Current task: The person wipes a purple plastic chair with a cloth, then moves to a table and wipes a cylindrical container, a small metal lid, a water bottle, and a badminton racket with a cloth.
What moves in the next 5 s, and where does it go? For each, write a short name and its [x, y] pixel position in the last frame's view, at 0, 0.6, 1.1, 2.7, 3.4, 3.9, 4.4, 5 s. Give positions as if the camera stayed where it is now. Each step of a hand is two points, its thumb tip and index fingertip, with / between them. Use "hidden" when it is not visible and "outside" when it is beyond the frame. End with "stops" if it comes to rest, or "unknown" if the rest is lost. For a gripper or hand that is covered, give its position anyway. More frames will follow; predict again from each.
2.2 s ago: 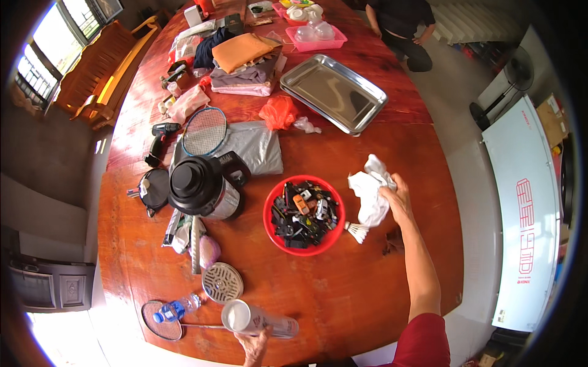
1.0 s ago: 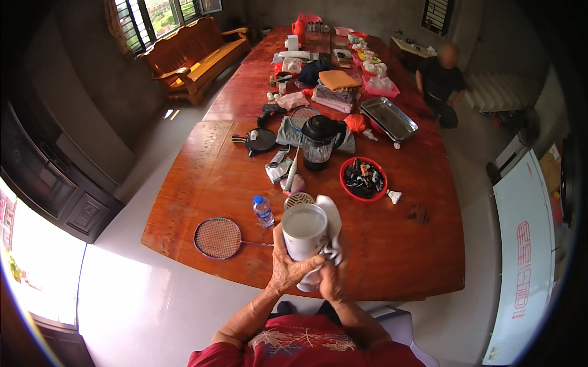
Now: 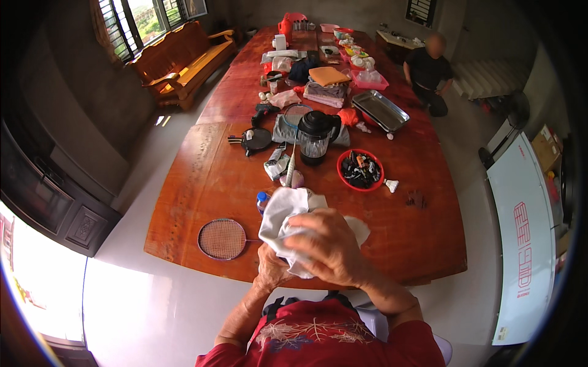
white cloth: [287, 220] [285, 245] [279, 224] [260, 243] [306, 258] [300, 265] [272, 273] [311, 244]
shuttlecock tube: [272, 240] [252, 223] [263, 253] [221, 236] [227, 258] [264, 265] [287, 296] [279, 272]
left hand: [308, 261]/[290, 228] [244, 231]/[244, 206] [270, 268]/[251, 228] [224, 262]/[221, 227] [191, 266]/[222, 236] [258, 275]/[254, 245] [289, 313]/[286, 258] [274, 297]/[282, 252]
right hand: [299, 257]/[291, 241] [282, 261]/[288, 229] [277, 262]/[284, 220] [268, 261]/[262, 237] [313, 237]/[296, 241] [290, 282]/[303, 250] [286, 292]/[279, 272] [320, 259]/[315, 237]

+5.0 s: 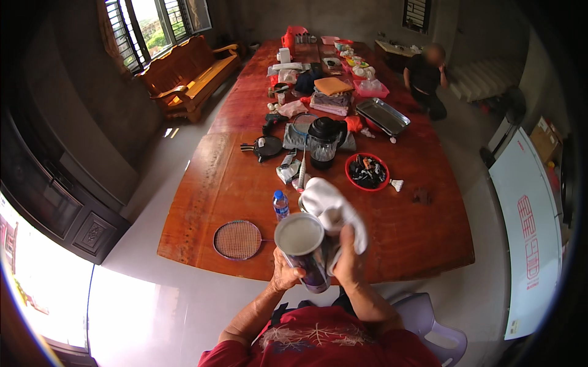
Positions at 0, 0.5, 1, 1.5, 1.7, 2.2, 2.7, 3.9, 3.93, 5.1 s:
white cloth: [334, 216] [313, 290] [322, 234] [257, 229] [304, 284] [302, 294] [304, 225] [380, 258] [380, 259] [383, 255]
shuttlecock tube: [304, 250] [277, 225] [267, 232] [261, 268] [255, 257] [255, 248] [281, 243] [338, 172] [337, 170] [336, 163]
left hand: [301, 271]/[305, 233] [236, 219]/[262, 195] [252, 230]/[268, 212] [257, 288]/[250, 247] [254, 274]/[239, 233] [262, 256]/[241, 232] [293, 260]/[273, 236] [344, 180]/[330, 170] [343, 178]/[328, 168] [342, 172]/[328, 163]
right hand: [343, 228]/[337, 210] [326, 256]/[323, 237] [308, 269]/[317, 244] [277, 249]/[264, 240] [290, 253]/[280, 255] [299, 262]/[290, 265] [309, 233]/[303, 231] [378, 249]/[379, 248] [377, 250]/[378, 249] [381, 248]/[381, 245]

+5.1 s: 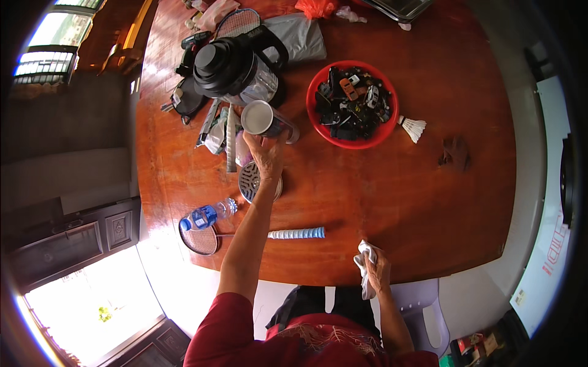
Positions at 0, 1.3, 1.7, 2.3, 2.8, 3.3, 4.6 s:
white cloth: [366, 266] [305, 176] [365, 251] [261, 237] [287, 281] [238, 319] [194, 313]
round perforated metal lid: [254, 183] [263, 181] [268, 186] [298, 242] [257, 302] [239, 322] [227, 319]
left hand: [287, 134]/[258, 122] [260, 191]/[263, 193] [267, 196]/[268, 188] [288, 267]/[276, 239] [257, 309]/[248, 285] [241, 326]/[231, 302] [226, 321]/[218, 306]
right hand: [366, 254]/[370, 244] [309, 195]/[303, 164] [368, 232]/[373, 220] [274, 275]/[254, 260] [284, 286]/[284, 277] [249, 325]/[231, 322] [212, 327]/[199, 321]

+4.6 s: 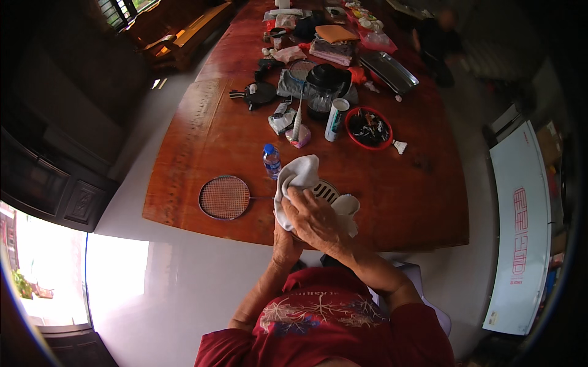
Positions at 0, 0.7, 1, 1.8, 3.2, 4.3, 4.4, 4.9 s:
white cloth: [296, 183] [365, 216] [344, 192] [308, 221] [310, 211] [357, 211] [370, 209] [377, 186]
round perforated metal lid: [322, 197] [311, 217] [328, 225] [304, 202] [319, 192] [350, 158] [350, 163] [356, 166]
left hand: [302, 219]/[297, 203] [292, 213]/[295, 207] [307, 219]/[307, 209] [275, 212]/[286, 204] [286, 200]/[306, 197] [331, 173]/[337, 174] [330, 176]/[333, 177] [334, 177]/[336, 180]
right hand: [296, 215]/[290, 200] [363, 228]/[361, 215] [341, 213]/[343, 194] [309, 245]/[306, 236] [313, 228]/[311, 219] [356, 197]/[351, 200] [365, 195]/[359, 198] [372, 169]/[364, 171]

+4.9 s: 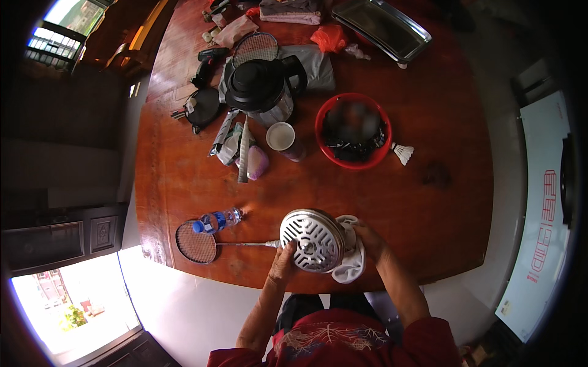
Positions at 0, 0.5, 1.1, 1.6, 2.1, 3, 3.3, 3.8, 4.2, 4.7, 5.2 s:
white cloth: [350, 252] [415, 255] [374, 277] [351, 291] [225, 297] [215, 341] [157, 363] [145, 357] [140, 363] outside [177, 345]
round perforated metal lid: [311, 240] [310, 191] [317, 187] stops
water bottle with blue cap: [218, 221] [218, 221] [218, 221] [214, 221] [187, 279] [158, 365] [154, 360] [179, 366] [158, 352] [149, 366] outside
left hand: [290, 242]/[300, 233] [301, 197]/[295, 194] [307, 196]/[294, 200] [234, 213]/[217, 210] [222, 269]/[201, 248] [193, 355]/[175, 319] [192, 357]/[174, 316] [188, 356]/[193, 320] [199, 349]/[168, 315] [170, 358]/[170, 328] [142, 363]/[124, 330]
right hand: [347, 224]/[336, 226] [413, 250]/[421, 241] [389, 276]/[379, 266] [359, 295]/[362, 279] [228, 306]/[232, 286] [211, 335]/[207, 316] outside/[150, 355] outside/[145, 348] outside/[130, 355] outside/[128, 360] [170, 326]/[161, 311]

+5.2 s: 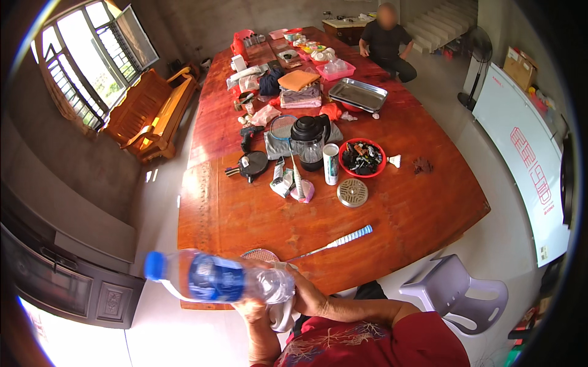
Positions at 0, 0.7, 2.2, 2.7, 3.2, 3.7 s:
white cloth: [283, 312] [280, 235] [305, 301] [276, 233] [314, 289] [294, 207]
water bottle with blue cap: [219, 278] [272, 257] [242, 254] [273, 262] [276, 246] [289, 245]
left hand: [260, 304]/[236, 262] [304, 285]/[271, 247] [279, 258]/[226, 249] [304, 287]/[270, 254] [299, 261]/[260, 236] [312, 269]/[291, 242]
right hand: [288, 264]/[267, 266] [283, 268]/[276, 220] [297, 257]/[284, 269] [288, 252]/[272, 226] [306, 238]/[287, 245] [305, 219]/[290, 206]

